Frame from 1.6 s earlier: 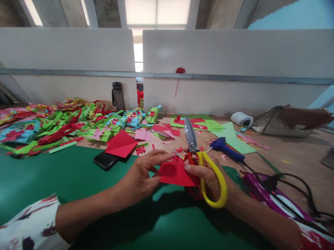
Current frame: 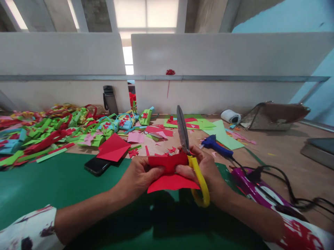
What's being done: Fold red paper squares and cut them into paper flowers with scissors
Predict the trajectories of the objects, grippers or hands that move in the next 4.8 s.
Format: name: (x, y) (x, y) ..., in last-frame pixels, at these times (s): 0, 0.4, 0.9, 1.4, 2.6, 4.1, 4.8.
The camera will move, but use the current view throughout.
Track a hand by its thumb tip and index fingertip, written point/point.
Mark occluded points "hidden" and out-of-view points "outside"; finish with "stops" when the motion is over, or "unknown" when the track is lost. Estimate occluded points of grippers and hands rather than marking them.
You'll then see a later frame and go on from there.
scissors with yellow and red handles: (190, 158) (190, 157) (188, 156) (189, 154) (187, 157) hidden (194, 169)
folded red paper for a flower: (171, 174) (170, 176) (170, 176) (158, 159) (167, 171) (140, 134) (147, 137)
left hand: (171, 169)/(174, 165) (176, 175)/(176, 165) (174, 175)/(175, 164) (159, 159)/(158, 152) (169, 169)/(169, 163) (141, 136)/(139, 135) (147, 137)/(143, 138)
right hand: (173, 167)/(179, 150) (174, 167)/(179, 151) (174, 166)/(179, 151) (179, 153)/(179, 150) (172, 166)/(179, 155) unknown

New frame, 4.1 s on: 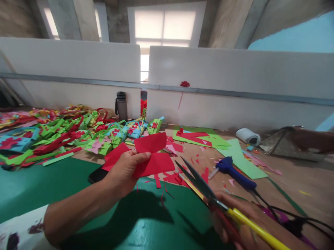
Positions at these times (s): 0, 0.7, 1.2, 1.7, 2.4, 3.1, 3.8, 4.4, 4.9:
scissors with yellow and red handles: hidden (213, 208) (214, 205) (214, 202) (213, 198) (216, 200) (216, 202) (216, 204) (214, 200)
folded red paper for a flower: (152, 154) (159, 157) (160, 156) (163, 158) (152, 148) (163, 148) stops
left hand: (153, 156)/(151, 155) (160, 157)/(155, 158) (162, 156)/(157, 156) (154, 158)/(162, 152) (152, 149)/(153, 147) (165, 149)/(163, 147) (165, 150)/(165, 146) (165, 150)/(163, 148) (165, 151)/(163, 149)

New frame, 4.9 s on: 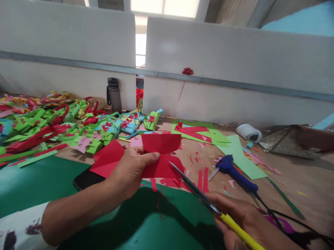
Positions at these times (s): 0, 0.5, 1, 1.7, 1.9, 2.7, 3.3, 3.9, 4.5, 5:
scissors with yellow and red handles: (217, 212) (216, 211) (215, 211) (214, 211) (214, 212) (215, 213) (214, 216) (217, 214) (231, 184) (212, 179)
folded red paper for a flower: (161, 155) (162, 156) (163, 159) (163, 159) (163, 160) (163, 164) (161, 167) (160, 163) (163, 157) (177, 180)
left hand: (163, 156)/(161, 154) (164, 157)/(160, 155) (166, 160)/(160, 159) (166, 160)/(160, 160) (165, 161)/(162, 161) (165, 163)/(160, 157) (162, 165)/(147, 169) (161, 162)/(153, 162) (167, 153)/(165, 155) (179, 177)/(178, 173)
right hand: (208, 229)/(194, 205) (208, 223)/(193, 202) (205, 236)/(192, 206) (202, 227)/(191, 205) (202, 230)/(190, 206) (208, 242)/(199, 221) (211, 244)/(193, 216) (213, 238)/(198, 213) (214, 187)/(210, 193) (190, 181)/(190, 171)

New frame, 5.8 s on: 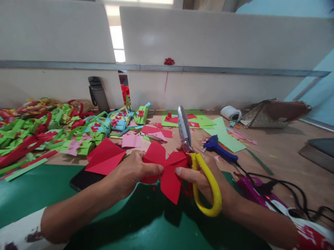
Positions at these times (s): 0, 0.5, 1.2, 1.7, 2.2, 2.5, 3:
scissors with yellow and red handles: (191, 157) (201, 175) (200, 186) (196, 182) stops
folded red paper for a flower: (164, 169) (146, 139) stops
left hand: (169, 169)/(164, 163) (146, 140)/(138, 145) (148, 138)/(144, 140) (147, 139)/(142, 140) (147, 139)/(142, 140) stops
right hand: (177, 171)/(184, 171) (213, 182)/(185, 177) (195, 192)/(182, 190) (199, 192)/(179, 186) (189, 194)/(177, 185) (199, 194)/(183, 191) (188, 201)/(176, 182)

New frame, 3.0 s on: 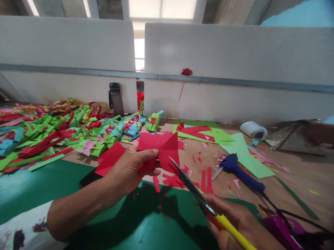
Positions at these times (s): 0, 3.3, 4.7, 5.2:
folded red paper for a flower: (159, 151) (163, 161) stops
left hand: (160, 152)/(152, 153) (166, 161)/(160, 164) (167, 160)/(160, 161) (164, 163)/(163, 161)

